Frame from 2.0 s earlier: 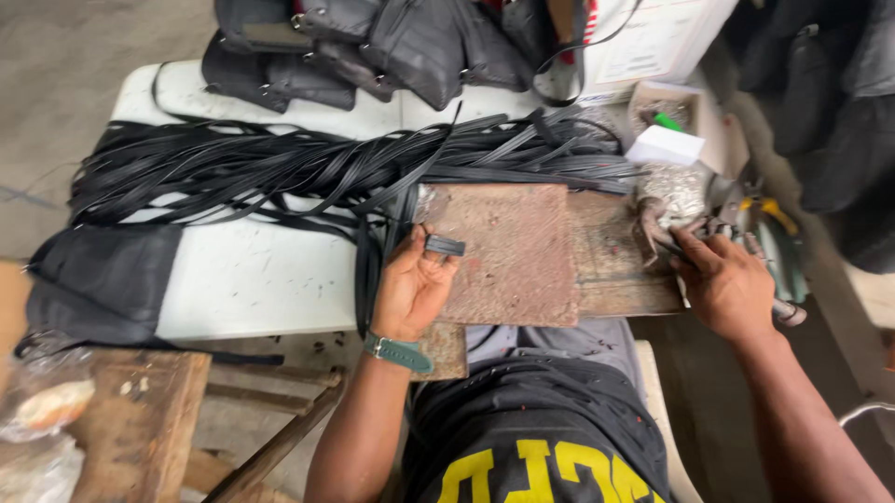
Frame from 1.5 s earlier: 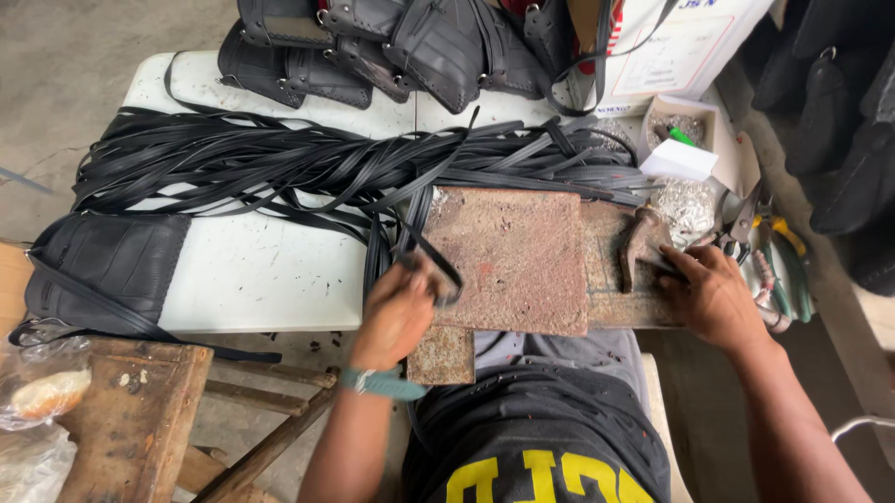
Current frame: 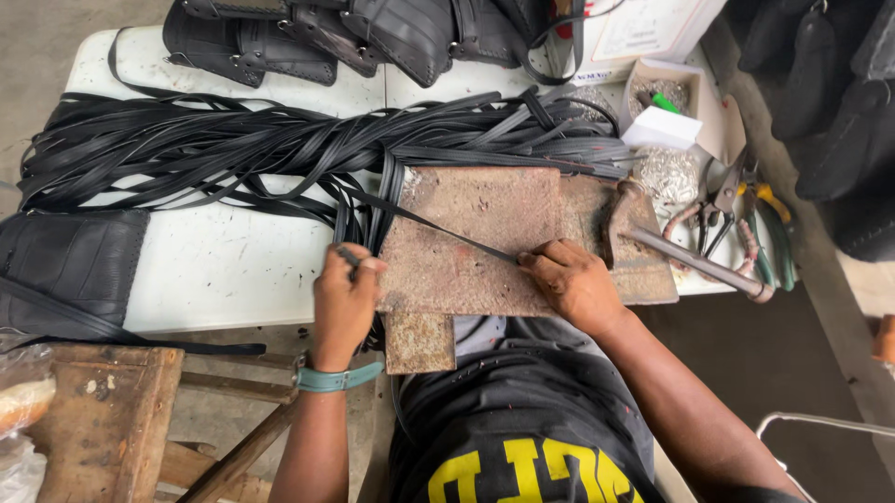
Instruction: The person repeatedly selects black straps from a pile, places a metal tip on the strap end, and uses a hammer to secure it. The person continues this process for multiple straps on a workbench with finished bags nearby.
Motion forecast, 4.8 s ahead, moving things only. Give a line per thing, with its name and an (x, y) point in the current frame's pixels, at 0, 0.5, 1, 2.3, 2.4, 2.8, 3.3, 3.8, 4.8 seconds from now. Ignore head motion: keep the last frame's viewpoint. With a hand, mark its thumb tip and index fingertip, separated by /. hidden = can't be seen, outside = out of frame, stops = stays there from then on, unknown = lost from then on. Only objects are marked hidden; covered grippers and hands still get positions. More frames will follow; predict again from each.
claw hammer with metal handle: (670, 250) (670, 250) (670, 250) (670, 250) (670, 250) (670, 250) (670, 250) (670, 250) (884, 186)
small metal punch: (350, 257) (474, 301) (491, 276) (441, 249) (434, 246) (451, 246) (474, 252) (487, 251) (492, 255)
black strap: (413, 217) (418, 239) (420, 198) (414, 201) (413, 202) (413, 201) (415, 202) (418, 203) (420, 197)
left hand: (375, 258)/(369, 259) (484, 306)/(482, 290) (504, 284)/(495, 273) (464, 267)/(460, 257) (453, 260)/(452, 248) (473, 258)/(465, 250) (490, 263)/(484, 252) (500, 262)/(487, 239) (503, 264)/(497, 250)
right hand: (532, 274)/(521, 259) (565, 327)/(542, 301) (515, 289)/(514, 278) (511, 309)/(500, 275) (511, 311)/(501, 275) (515, 312)/(503, 279) (515, 313)/(501, 279) (668, 263)/(673, 237) outside

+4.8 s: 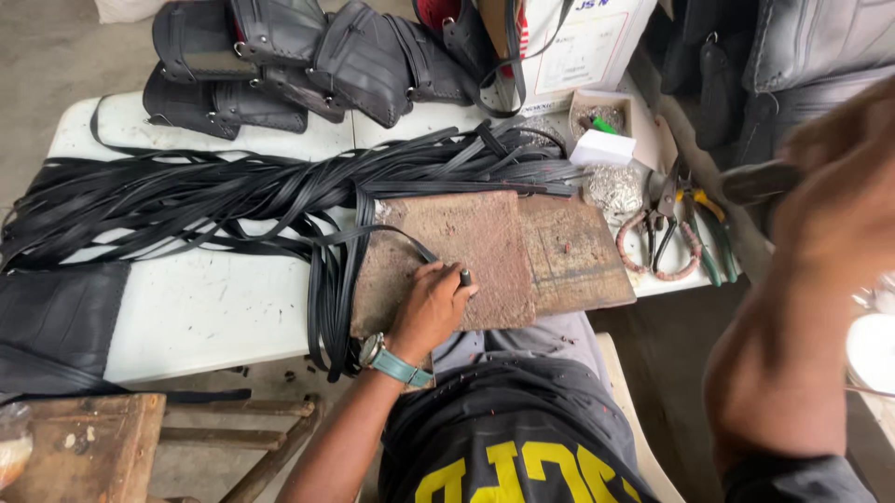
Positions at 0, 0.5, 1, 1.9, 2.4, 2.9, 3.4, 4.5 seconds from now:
claw hammer with metal handle: (762, 182) (641, 231) (613, 249) (639, 223) (616, 245) (630, 257) stops
small metal punch: (464, 278) (393, 251) (391, 265) (393, 268) (302, 383) (268, 382) (463, 351) (451, 262)
black strap: (392, 229) (365, 245) (361, 246) (372, 242) (347, 322) hidden hidden hidden
black strap: hidden hidden hidden hidden hidden (465, 189) (406, 220) (425, 210)
left hand: (475, 286)/(469, 273) (377, 239)/(386, 235) (384, 250)/(388, 247) (422, 275)/(423, 270) (319, 378)/(311, 379) (291, 375)/(287, 378) (481, 330)/(463, 314) (472, 273)/(462, 278)
right hand: (773, 158)/(784, 134) (653, 251)/(657, 223) (630, 270)/(633, 241) (650, 245)/(656, 214) (613, 249)/(611, 216) (524, 191)/(524, 180) (494, 293)/(488, 276) (505, 329)/(485, 288)

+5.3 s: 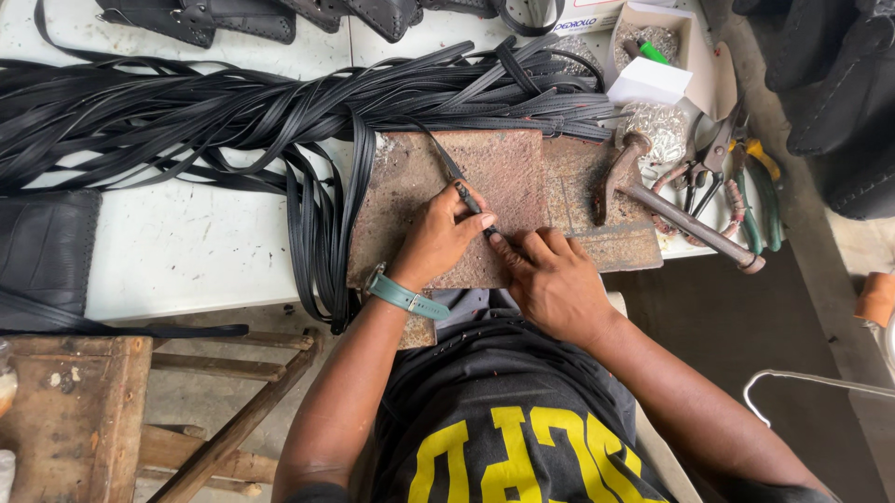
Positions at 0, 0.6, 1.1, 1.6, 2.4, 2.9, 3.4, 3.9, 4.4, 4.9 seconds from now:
claw hammer with metal handle: (667, 211) (667, 211) (658, 189) (684, 104) (665, 206) (667, 223) stops
small metal punch: (470, 203) (471, 202) (488, 210) (490, 210) (283, 226) (240, 287) (147, 307) (313, 274) (487, 229) (486, 230)
black strap: (436, 145) (437, 145) (437, 143) (439, 143) (368, 175) (335, 208) (286, 217) hidden hidden hidden
black strap: hidden hidden hidden hidden hidden (466, 97) (425, 167) (443, 153) stops
left hand: (491, 216)/(480, 208) (492, 217)/(478, 207) (497, 223)/(492, 218) (500, 222)/(495, 212) (313, 226)/(312, 220) (267, 272)/(258, 274) (172, 267)/(176, 274) (329, 257)/(335, 259) (489, 237)/(486, 237) (492, 231)/(484, 235)
right hand: (510, 282)/(492, 238) (515, 281)/(500, 236) (651, 195)/(659, 177) (694, 161)/(702, 119) (648, 217)/(641, 181) (540, 73)/(520, 62) (543, 265)/(538, 244) (501, 248)/(503, 213) (512, 256)/(518, 208) (506, 289)/(499, 246)

